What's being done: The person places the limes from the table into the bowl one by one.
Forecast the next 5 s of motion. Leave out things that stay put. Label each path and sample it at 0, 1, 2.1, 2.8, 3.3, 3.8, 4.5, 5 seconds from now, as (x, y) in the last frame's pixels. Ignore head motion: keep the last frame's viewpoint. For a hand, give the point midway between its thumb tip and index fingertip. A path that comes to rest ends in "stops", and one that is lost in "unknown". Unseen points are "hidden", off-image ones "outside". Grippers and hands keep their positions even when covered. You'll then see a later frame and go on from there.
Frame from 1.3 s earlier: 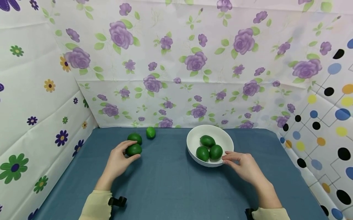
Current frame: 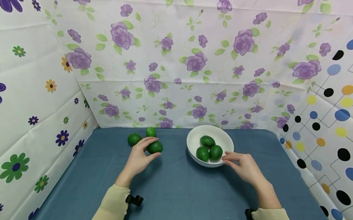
dark green lime: (154, 147) (171, 144) (186, 143) (190, 145) (190, 143) (193, 142) (197, 144) (198, 144)
left hand: (158, 145) (174, 141) (189, 141) (193, 143) (193, 141) (196, 140) (199, 142) (199, 142)

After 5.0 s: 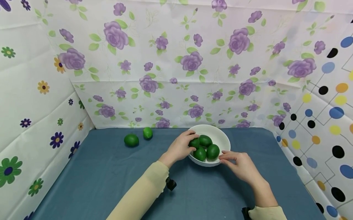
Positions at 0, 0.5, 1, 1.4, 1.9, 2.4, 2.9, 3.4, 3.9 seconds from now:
left hand: (195, 142) (196, 142) (195, 142) (195, 142) (193, 140) (180, 138) (161, 137) (150, 138) (135, 140)

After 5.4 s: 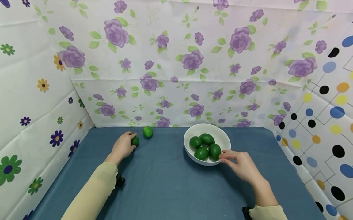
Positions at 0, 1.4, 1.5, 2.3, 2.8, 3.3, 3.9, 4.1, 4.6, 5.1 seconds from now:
dark green lime: (132, 141) (133, 142) (132, 142) (132, 142) (136, 142) (136, 142) (136, 140) (137, 140) (140, 141) (145, 142)
left hand: (136, 139) (135, 139) (135, 139) (134, 139) (137, 138) (138, 138) (138, 137) (139, 137) (142, 137) (147, 138)

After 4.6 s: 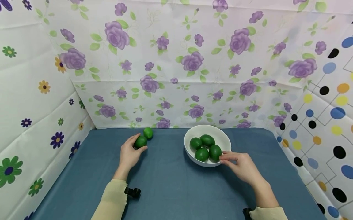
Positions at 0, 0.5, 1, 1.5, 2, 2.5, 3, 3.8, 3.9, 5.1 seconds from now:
dark green lime: (141, 142) (145, 143) (156, 143) (168, 145) (174, 145) (180, 147) (189, 147) (204, 149) (205, 148) (208, 143)
left hand: (143, 139) (148, 140) (158, 140) (170, 142) (177, 143) (183, 144) (190, 145) (205, 146) (206, 146) (207, 144)

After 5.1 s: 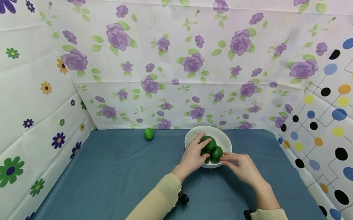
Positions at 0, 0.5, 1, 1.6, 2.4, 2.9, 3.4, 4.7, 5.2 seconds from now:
left hand: (208, 145) (207, 145) (206, 144) (205, 145) (200, 145) (188, 140) (177, 140) (147, 138) (149, 135)

